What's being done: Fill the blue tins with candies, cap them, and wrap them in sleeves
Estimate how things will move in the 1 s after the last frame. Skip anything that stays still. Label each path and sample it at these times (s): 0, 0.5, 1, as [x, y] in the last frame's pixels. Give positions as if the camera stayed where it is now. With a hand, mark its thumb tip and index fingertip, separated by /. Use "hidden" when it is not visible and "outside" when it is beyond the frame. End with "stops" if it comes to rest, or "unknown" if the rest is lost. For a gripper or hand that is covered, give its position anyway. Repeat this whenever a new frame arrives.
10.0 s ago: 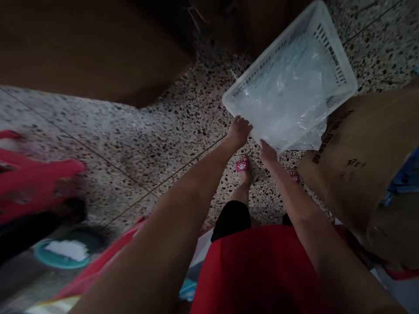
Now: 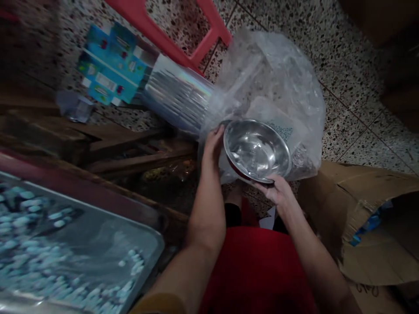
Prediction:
red metal bowl: [257, 152] [277, 141] [272, 128]
right hand: [265, 177]/[267, 168] [280, 165]/[289, 147] [286, 141]/[287, 124]

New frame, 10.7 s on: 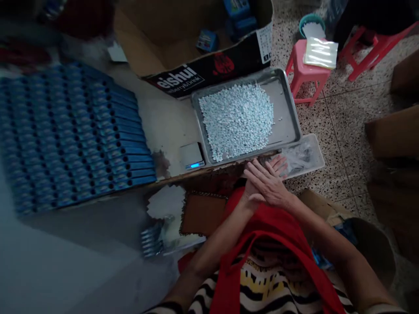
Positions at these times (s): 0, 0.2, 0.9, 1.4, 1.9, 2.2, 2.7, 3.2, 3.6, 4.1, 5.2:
blue candy tin: [207, 40] [207, 40] [207, 40] [209, 40] [174, 49] [176, 131] [207, 136] [220, 127] [219, 128] [222, 127] [215, 126]
handful of pale blue candies: hidden hidden hidden hidden hidden hidden hidden hidden [212, 87] [209, 84] [227, 105]
left hand: [289, 171]/[287, 161] [250, 142]/[272, 145] [116, 114]/[112, 129] [195, 29]/[187, 13] [156, 22]/[152, 11] [167, 119]/[164, 109] [208, 123]/[203, 118] [214, 119]/[214, 110] [212, 120]/[212, 109] [215, 119]/[214, 109] [205, 121]/[205, 112]

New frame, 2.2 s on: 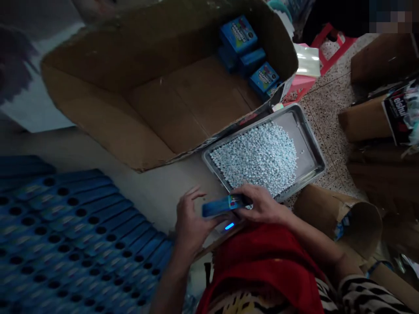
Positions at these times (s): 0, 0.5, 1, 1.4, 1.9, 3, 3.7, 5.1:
blue candy tin: [223, 206] [236, 186] [248, 174] [249, 175] [250, 173] [241, 173] [252, 165] [253, 166]
handful of pale blue candies: hidden hidden hidden [277, 166] [280, 169] [266, 159] [276, 167] [277, 157]
left hand: [227, 208]/[210, 193] [247, 181]/[237, 177] [254, 176]/[253, 168] [255, 179]/[255, 170] [257, 177]/[256, 169] [243, 180]/[243, 172] [257, 170]/[257, 163] [257, 172]/[260, 163]
right hand: [231, 212]/[221, 200] [292, 153]/[290, 146] unknown

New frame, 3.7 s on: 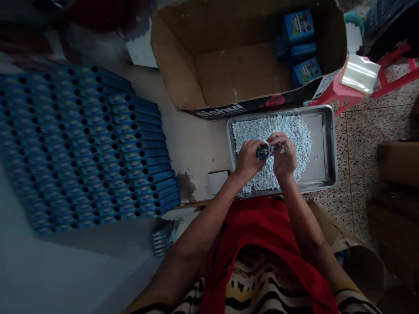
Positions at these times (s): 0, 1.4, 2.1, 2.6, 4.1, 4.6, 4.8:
blue candy tin: [263, 152] [265, 151] [252, 154] [233, 153] [245, 175] [197, 192] [199, 190]
left hand: [264, 155]/[267, 147] [263, 156]/[269, 148] [256, 162]/[255, 152] [244, 160]/[238, 150] [251, 176]/[247, 168] [204, 192]/[201, 183] [208, 191]/[209, 180]
right hand: [287, 142]/[271, 147] [303, 133]/[285, 138] [288, 156]/[288, 152] [264, 147]/[267, 139] [283, 158]/[286, 153] [284, 159]/[288, 157] [276, 174]/[281, 168]

